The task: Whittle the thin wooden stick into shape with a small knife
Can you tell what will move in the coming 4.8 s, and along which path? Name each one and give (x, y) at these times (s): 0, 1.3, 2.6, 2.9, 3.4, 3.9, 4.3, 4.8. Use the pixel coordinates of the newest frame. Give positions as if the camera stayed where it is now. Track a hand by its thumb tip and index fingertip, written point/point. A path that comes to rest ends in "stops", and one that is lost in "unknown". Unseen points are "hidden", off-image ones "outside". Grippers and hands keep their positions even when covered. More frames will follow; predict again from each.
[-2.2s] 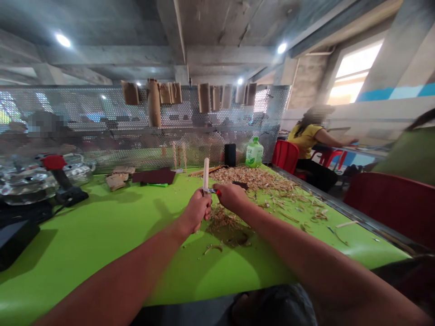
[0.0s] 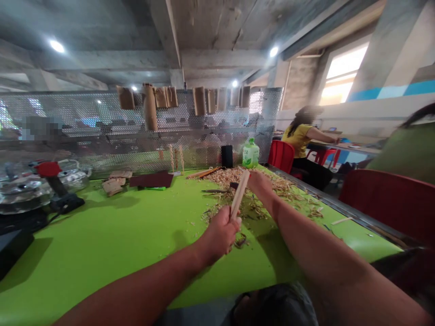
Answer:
thin pale wooden stick: (238, 198) (229, 193) (228, 192) (206, 188) (205, 188) (221, 191) (204, 188) (208, 193)
small red-handled knife: (249, 174) (246, 172) (247, 172) (220, 186) (215, 189) (242, 173) (218, 188) (219, 186)
left hand: (238, 217)/(237, 215) (231, 210)/(230, 208) (230, 212)/(232, 206) (211, 196)/(212, 194) (211, 195)/(210, 197) (226, 208)/(229, 205) (210, 196)/(210, 196) (215, 199)/(215, 199)
right hand: (247, 176)/(246, 177) (242, 174)/(242, 175) (247, 175)/(245, 177) (221, 186)/(218, 185) (218, 188)/(216, 188) (239, 176)/(239, 177) (217, 190)/(215, 188) (221, 186)/(219, 186)

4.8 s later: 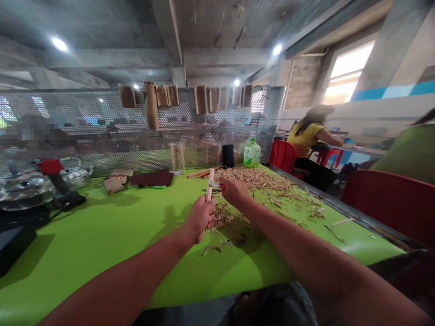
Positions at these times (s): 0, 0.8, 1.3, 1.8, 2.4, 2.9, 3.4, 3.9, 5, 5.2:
thin pale wooden stick: (209, 193) (206, 191) (221, 193) (239, 195) (210, 189) (232, 193) (208, 189) (244, 207) (206, 188) (209, 190)
small red-handled knife: (220, 186) (220, 187) (223, 182) (255, 170) (221, 182) (241, 175) (219, 186) (218, 186) (216, 188) (220, 183)
right hand: (222, 186)/(220, 186) (221, 187)/(218, 186) (225, 183)/(223, 182) (250, 170)/(248, 171) (224, 185)/(218, 179) (240, 177)/(238, 175) (222, 186)/(217, 182) unknown

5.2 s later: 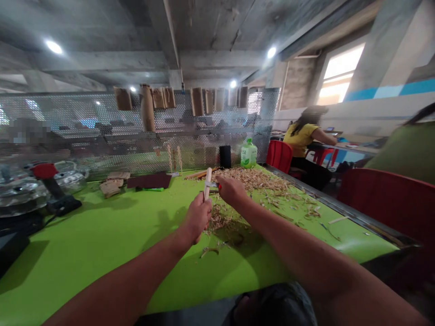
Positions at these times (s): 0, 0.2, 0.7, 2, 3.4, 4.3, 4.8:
thin pale wooden stick: (206, 192) (231, 197) (202, 190) (225, 193) (233, 194) (210, 192) (212, 194)
small red-handled knife: (217, 184) (242, 174) (212, 191) hidden (248, 172) (222, 181) (223, 179)
left hand: (214, 202)/(216, 199) (230, 213)/(230, 204) (211, 199)/(208, 195) (231, 213)/(232, 207) (236, 217)/(237, 212) (215, 203)/(217, 200) (223, 209)/(224, 208)
right hand: (221, 183)/(219, 183) (240, 177)/(238, 178) (213, 192)/(211, 193) unknown

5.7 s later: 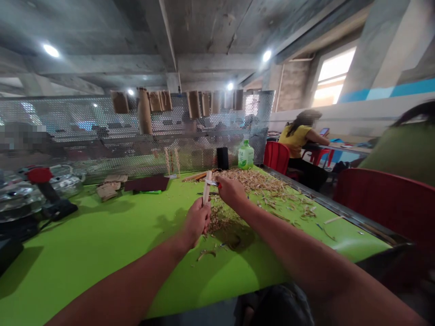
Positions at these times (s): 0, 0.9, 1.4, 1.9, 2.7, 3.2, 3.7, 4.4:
thin pale wooden stick: (206, 195) (207, 196) (210, 198) (237, 209) (204, 193) (208, 197) (230, 200) (199, 192)
small red-handled knife: (217, 184) (217, 182) (223, 179) (220, 182) (214, 186) (218, 182) (251, 174) (211, 193)
left hand: (211, 204)/(212, 202) (212, 202)/(214, 203) (216, 205)/(218, 206) (230, 219)/(232, 217) (210, 200)/(211, 201) (214, 205)/(216, 205) (230, 221)/(232, 219) (207, 200)/(205, 200)

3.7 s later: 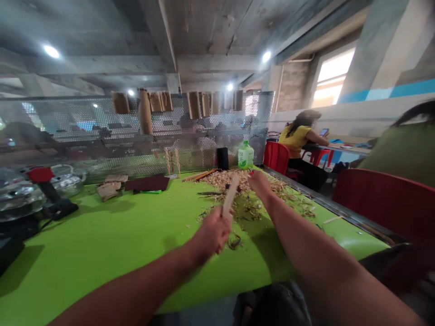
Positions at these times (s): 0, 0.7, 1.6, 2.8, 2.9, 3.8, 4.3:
thin pale wooden stick: (229, 199) (198, 192) (203, 196) (200, 192) (201, 192) (243, 209) (208, 203)
small red-handled knife: (250, 174) (210, 193) (214, 189) (209, 192) (211, 190) (213, 188) (215, 187)
left hand: (230, 220)/(232, 219) (207, 199)/(204, 199) (213, 201)/(211, 203) (208, 200)/(207, 201) (209, 200)/(207, 202) (238, 227)/(238, 228) (214, 202)/(212, 202)
right hand: (246, 173)/(245, 176) (213, 194)/(208, 192) (216, 186)/(213, 183) (213, 191)/(208, 188) (213, 191)/(209, 188) unknown

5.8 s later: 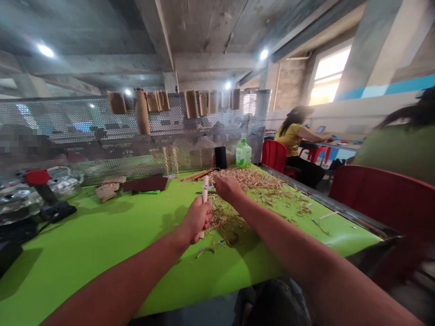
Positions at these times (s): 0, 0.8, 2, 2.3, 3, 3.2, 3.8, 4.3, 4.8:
thin pale wooden stick: (205, 198) (200, 204) (200, 203) (201, 205) (206, 204) (220, 207) (200, 205) (210, 205) (199, 205)
small red-handled knife: (213, 185) (212, 189) (212, 186) (211, 187) (218, 177) (244, 171) (211, 189) (232, 175) (210, 191)
left hand: (215, 202)/(212, 206) (207, 197)/(206, 201) (206, 197)/(204, 201) (207, 198)/(206, 202) (219, 207)/(221, 208) (226, 213)/(228, 211) (207, 199)/(206, 203) (220, 207)/(221, 208) (206, 199)/(206, 202)
right hand: (218, 182)/(216, 179) (213, 189)/(209, 187) (214, 187)/(210, 185) (214, 188)/(212, 188) (227, 179)/(225, 179) (243, 175)/(241, 176) (213, 188)/(211, 189) (232, 178)/(230, 178) (213, 189)/(208, 186)

